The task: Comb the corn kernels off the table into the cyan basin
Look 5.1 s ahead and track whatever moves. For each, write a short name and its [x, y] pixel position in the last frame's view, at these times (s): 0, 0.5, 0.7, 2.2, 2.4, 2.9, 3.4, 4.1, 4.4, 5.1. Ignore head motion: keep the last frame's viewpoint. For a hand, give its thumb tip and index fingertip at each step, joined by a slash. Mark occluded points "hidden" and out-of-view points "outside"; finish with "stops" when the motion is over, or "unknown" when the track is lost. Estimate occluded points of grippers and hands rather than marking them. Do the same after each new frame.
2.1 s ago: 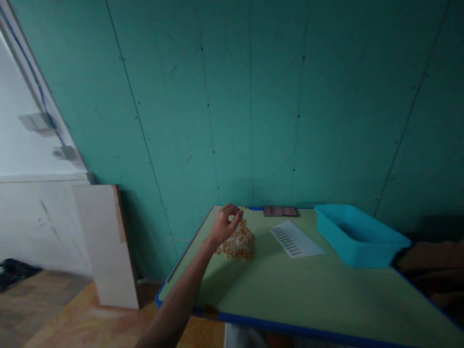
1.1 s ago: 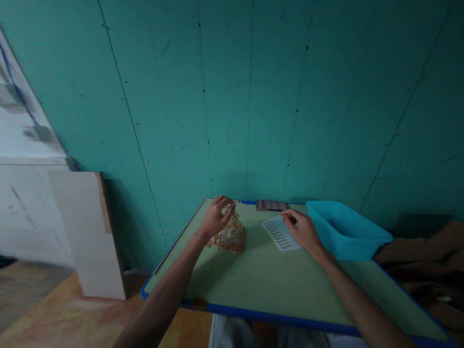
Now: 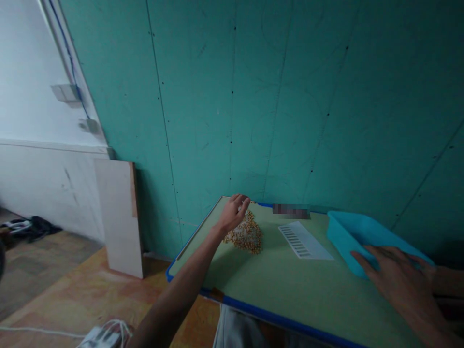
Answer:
cyan plastic basin: [371, 242] [287, 201] [273, 206] [234, 238] [238, 333] outside outside outside stops
white slotted comb scraper: [304, 242] [304, 242] [304, 242] hidden [304, 226] [301, 228] [286, 223] [260, 231] [258, 234] [256, 237]
pile of corn kernels: [246, 234] [246, 234] [246, 234] [246, 234] [246, 234] [246, 234] [246, 234] [246, 234] [230, 223] [234, 221]
left hand: [250, 201]/[251, 207] [241, 191]/[252, 194] [242, 191]/[256, 195] [187, 223]/[209, 225] [177, 276]/[204, 279] [181, 339]/[194, 335] outside/[198, 345] [196, 334]/[207, 327] [199, 336]/[211, 332] [197, 334]/[209, 325]
right hand: [362, 251]/[360, 254] [299, 228]/[298, 227] [294, 230]/[287, 230] unknown

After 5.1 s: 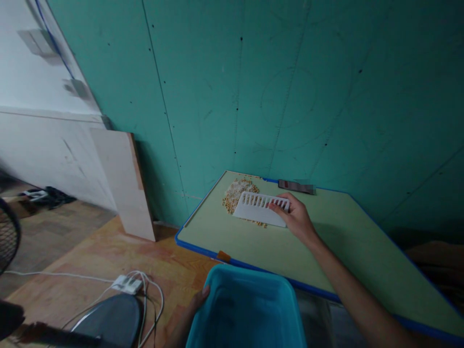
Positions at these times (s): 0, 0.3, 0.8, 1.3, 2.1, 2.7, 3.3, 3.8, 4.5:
white slotted comb scraper: [261, 209] [261, 207] [260, 209] [260, 210] [261, 210] [259, 212] [258, 214] [258, 214] [254, 220]
left hand: [206, 286]/[216, 280] [202, 284]/[213, 283] [211, 288]/[220, 285] [208, 285]/[217, 280] [204, 285]/[214, 281] [207, 287]/[218, 286] [208, 284]/[222, 288] [207, 279]/[221, 279] [210, 277]/[226, 284]
right hand: [269, 205]/[275, 202] [270, 204]/[276, 200] [268, 206]/[274, 202] [269, 207]/[274, 203] [268, 206]/[273, 203] [267, 208]/[272, 205] [266, 209]/[271, 205] [265, 209]/[270, 205] [262, 215]/[268, 210]

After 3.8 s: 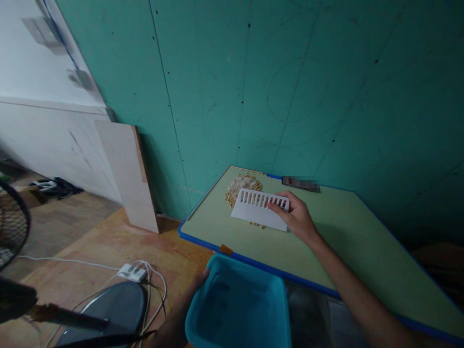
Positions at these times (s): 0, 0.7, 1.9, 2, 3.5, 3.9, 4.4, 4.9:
white slotted comb scraper: [260, 210] [257, 216] [269, 195] [272, 191] [266, 203] [262, 205] [259, 207] [256, 213]
left hand: [208, 272]/[222, 272] [211, 270]/[226, 277] [213, 268]/[230, 276] [213, 268]/[232, 278] [221, 275]/[230, 271] [215, 268]/[227, 265] stops
right hand: [268, 205]/[273, 201] [265, 211]/[271, 206] [279, 191]/[284, 184] [283, 186]/[288, 180] [275, 197]/[280, 190] [270, 199]/[275, 192] [267, 201]/[272, 194] [264, 205]/[269, 198]

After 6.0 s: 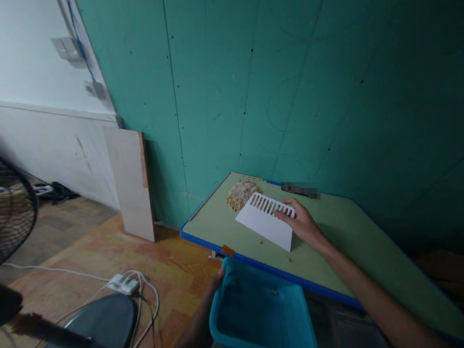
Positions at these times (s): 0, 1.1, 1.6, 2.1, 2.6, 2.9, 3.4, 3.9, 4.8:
cyan plastic basin: [261, 306] [261, 307] [257, 308] [259, 311] [258, 311] [259, 314] [257, 310] [254, 306] [247, 302]
white slotted comb scraper: [266, 219] [283, 214] [258, 230] [277, 223] [264, 232] [262, 236] [277, 199] [268, 189] [261, 200]
pile of corn kernels: [242, 192] [242, 192] [242, 192] [242, 192] [242, 192] [242, 192] [242, 192] [242, 192] [248, 208]
left hand: [223, 272]/[235, 269] [223, 272]/[236, 269] [221, 269]/[235, 274] [222, 268]/[236, 272] [222, 270]/[236, 273] [221, 270]/[236, 273] [221, 269]/[236, 271] [217, 271]/[233, 273] [212, 270]/[223, 270]
right hand: [274, 213]/[280, 207] [290, 209]/[294, 204] [266, 220]/[270, 216] [285, 215]/[290, 210] [273, 221]/[279, 216] [273, 225]/[276, 219] [288, 193]/[294, 191] [277, 186]/[280, 183] [268, 195]/[270, 191]

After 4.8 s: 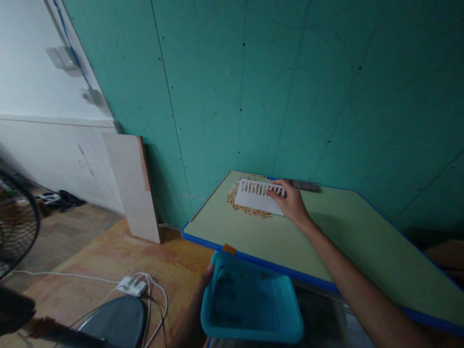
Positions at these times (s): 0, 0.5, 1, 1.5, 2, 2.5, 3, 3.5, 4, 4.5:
cyan plastic basin: [250, 299] [247, 297] [244, 295] [246, 296] [245, 297] [246, 297] [244, 295] [229, 286] stops
white slotted comb scraper: [260, 196] [259, 197] [260, 197] [258, 199] [257, 199] [255, 200] [255, 198] [246, 198] stops
pile of corn kernels: [245, 205] [244, 207] [242, 206] [244, 210] [248, 213] [248, 214] [247, 214] [242, 189] hidden hidden
left hand: [214, 268]/[225, 268] [213, 264]/[224, 262] [212, 265]/[224, 265] [212, 266]/[223, 267] [211, 268]/[221, 266] [211, 270]/[219, 266] [212, 265]/[224, 266] [197, 260]/[209, 258] [195, 259]/[209, 261] [196, 259]/[210, 256]
right hand: [267, 191]/[269, 186] [266, 192]/[268, 187] [267, 190]/[269, 186] [265, 192]/[268, 188] [264, 192]/[267, 188] [263, 193]/[266, 189] [263, 192]/[266, 188] [254, 192]/[258, 187] [247, 188]/[253, 185] [249, 190]/[253, 187]

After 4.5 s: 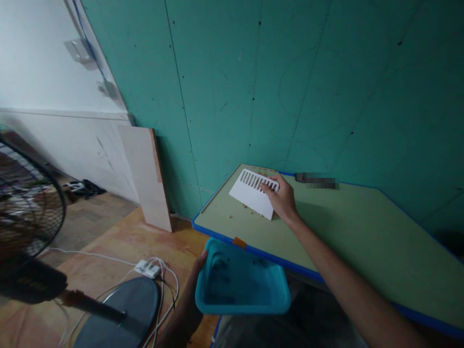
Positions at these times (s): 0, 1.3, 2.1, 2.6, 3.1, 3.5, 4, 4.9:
white slotted comb scraper: [254, 192] [239, 208] [234, 217] [234, 214] [271, 179] [267, 189] [266, 192] [263, 194]
pile of corn kernels: hidden [256, 182] [259, 186] [259, 184] [259, 184] [261, 207] [261, 209] [263, 212]
left hand: [208, 251]/[221, 249] [207, 251]/[219, 248] [206, 253]/[213, 249] [207, 251]/[217, 249] [209, 251]/[223, 253] [211, 252]/[223, 253] [213, 253]/[227, 257] [214, 252]/[229, 255]
right hand: [262, 184]/[266, 181] [246, 199]/[250, 195] [241, 208]/[247, 201] [242, 204]/[247, 199] [283, 171]/[285, 167] [278, 178]/[278, 174] [275, 181]/[275, 177] [272, 182]/[272, 179]

